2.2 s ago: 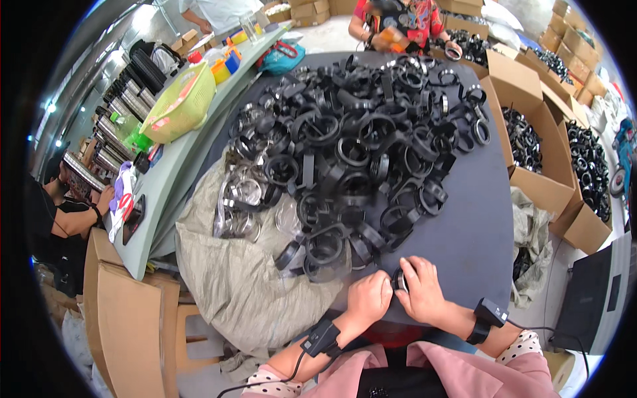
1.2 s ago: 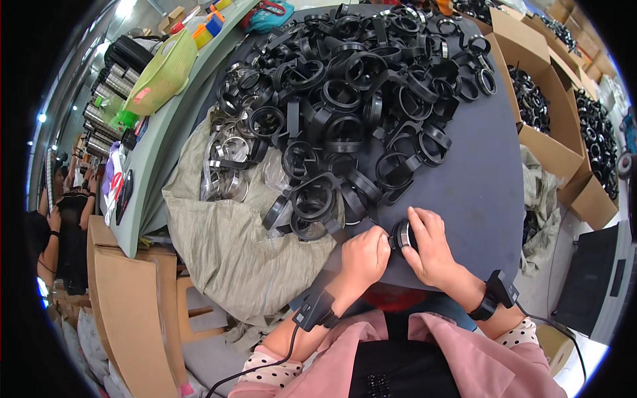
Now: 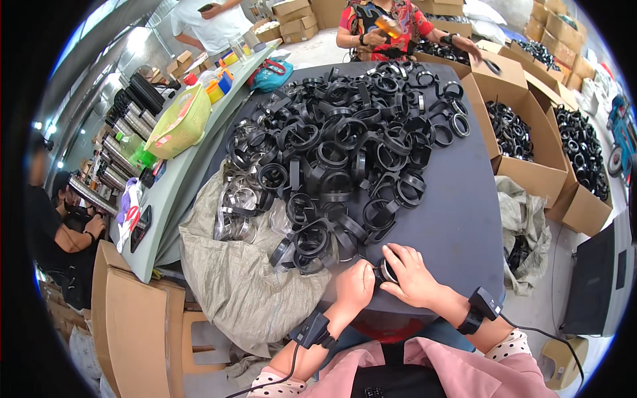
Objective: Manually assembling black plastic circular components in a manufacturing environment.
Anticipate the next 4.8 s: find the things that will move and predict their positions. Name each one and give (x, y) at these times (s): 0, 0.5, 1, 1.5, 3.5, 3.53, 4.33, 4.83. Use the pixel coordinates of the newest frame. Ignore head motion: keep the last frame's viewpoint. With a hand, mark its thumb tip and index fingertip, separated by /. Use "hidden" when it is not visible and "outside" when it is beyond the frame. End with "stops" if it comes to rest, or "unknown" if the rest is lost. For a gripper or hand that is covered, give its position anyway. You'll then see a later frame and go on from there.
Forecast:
black handled ring with metal band: (387, 272) (394, 272) (390, 273) (396, 273) (400, 267) stops
left hand: (370, 266)/(371, 269) (371, 267)/(372, 270) (376, 269)/(375, 273) (378, 271)/(376, 276) (391, 265)/(386, 272) stops
right hand: (383, 287)/(389, 247) (401, 277)/(406, 246) (389, 287)/(393, 252) (390, 290)/(397, 249) (396, 275)/(396, 247) stops

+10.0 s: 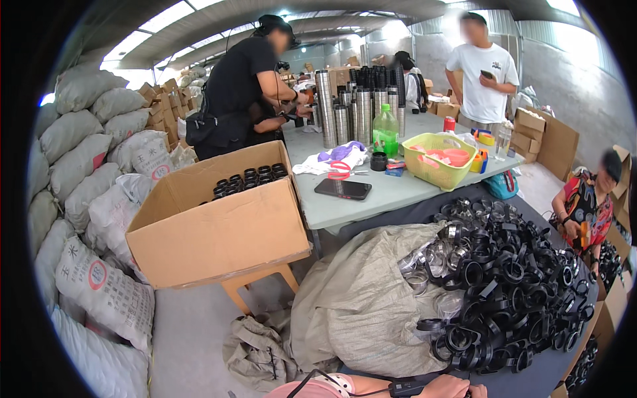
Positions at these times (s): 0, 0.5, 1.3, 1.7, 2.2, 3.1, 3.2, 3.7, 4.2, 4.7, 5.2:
black handled ring with metal band: (468, 393) (466, 393) outside outside outside outside outside outside outside outside (552, 365)
right hand: (459, 397)/(466, 392) (457, 395)/(464, 390) (452, 397)/(464, 394) outside/(472, 385) outside/(480, 390) outside/(501, 396) outside/(501, 396) outside/(501, 396) outside/(500, 397) outside/(525, 394) (544, 365)/(562, 363)

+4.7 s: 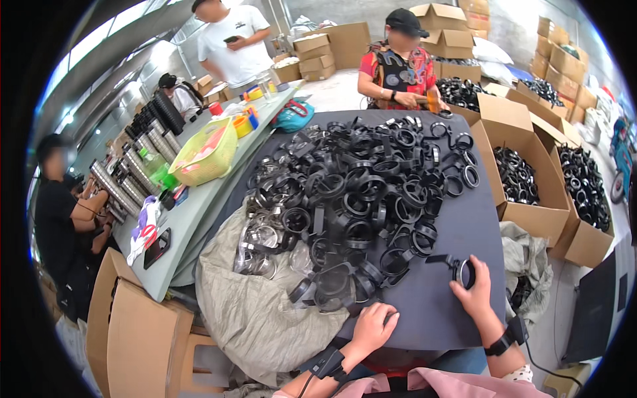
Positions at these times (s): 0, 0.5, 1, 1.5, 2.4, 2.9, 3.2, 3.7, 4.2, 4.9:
black handled ring with metal band: (464, 274) (477, 209) (474, 204) stops
black plastic handled ring: (423, 242) (423, 242) (428, 241) (447, 254) (459, 291) (453, 287) stops
black plastic handled ring: hidden hidden hidden hidden (403, 249) (423, 260) (470, 308) (533, 262) hidden hidden
black plastic handled ring: hidden hidden hidden hidden hidden hidden (414, 281) (414, 281) (407, 277) (360, 286)
left hand: (396, 316)/(393, 313) (394, 316)/(393, 316) (396, 316)/(400, 304) (400, 308)/(401, 300) (400, 242)/(391, 234) (411, 274)/(401, 263) (439, 328)/(436, 324) (398, 312)/(397, 303) (382, 329)/(381, 324) (339, 307)/(329, 295)
right hand: (453, 285)/(472, 257) (468, 215)/(486, 199) (434, 245)/(437, 232) (450, 271)/(452, 263) (462, 307)/(465, 297) (446, 316)/(457, 285) (482, 299)/(479, 286) (535, 263)/(542, 255) (402, 303)/(399, 280) (377, 287)/(369, 263)

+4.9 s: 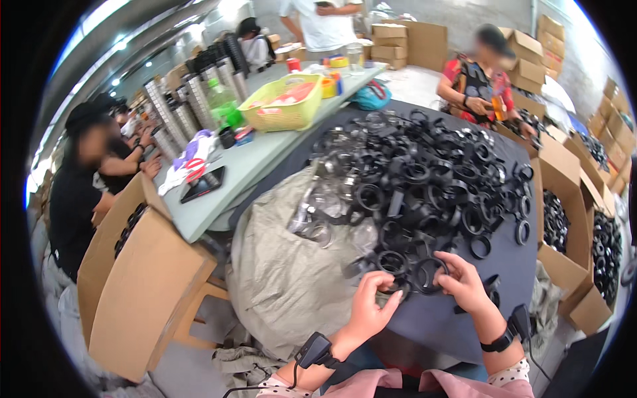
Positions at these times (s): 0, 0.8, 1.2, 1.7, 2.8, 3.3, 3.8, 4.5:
black plastic handled ring: (395, 289) (377, 299) (397, 297) (419, 293) hidden hidden hidden (424, 304)
silver metal ring: hidden hidden hidden (353, 218) (347, 227) (385, 248) (438, 276) (506, 260)
left hand: (398, 291)/(393, 277) (372, 314)/(367, 302) (398, 324)/(392, 321) (419, 309)/(412, 308) (421, 304)/(411, 304) (420, 303)/(410, 305) (418, 302)/(407, 304) (414, 306)/(405, 307)
right hand: (439, 281)/(436, 256) (353, 250)/(349, 235) (340, 239)/(346, 228) (352, 238)/(360, 220) (344, 236)/(360, 227) (356, 234)/(360, 211) (437, 297)/(437, 268) (487, 284)/(524, 257)

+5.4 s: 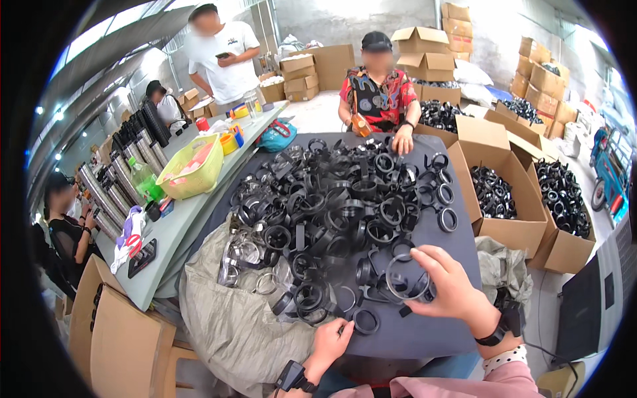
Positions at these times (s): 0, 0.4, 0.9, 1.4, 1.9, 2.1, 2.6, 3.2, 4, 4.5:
black plastic handled ring: (365, 321) (367, 319) (368, 323) (396, 336) (516, 292) (510, 275) hidden hidden hidden hidden
silver metal ring: (408, 277) (402, 331) (383, 320) (401, 329) (402, 327) (402, 327) (400, 326) (405, 311) (449, 332) (409, 333)
black plastic handled ring: (366, 274) (366, 274) (366, 274) (366, 274) (366, 274) (365, 271) (376, 272) (362, 301) (379, 317) (385, 324)
left hand: (352, 324)/(348, 328) (352, 321)/(348, 325) (355, 326)/(349, 328) (390, 348)/(380, 338) (369, 291)/(357, 276) (363, 279)/(353, 268) (369, 291)/(376, 279) (354, 322)/(366, 311) (379, 334)/(375, 311) (378, 340)/(365, 326)
right hand: (414, 295)/(422, 252) (407, 346)/(408, 322) (390, 328)/(385, 300) (397, 349)/(398, 319) (519, 281)/(520, 278) (506, 279)/(512, 269) (404, 342)/(411, 316) (404, 334)/(414, 326) (447, 346)/(447, 329) (408, 343)/(407, 321)

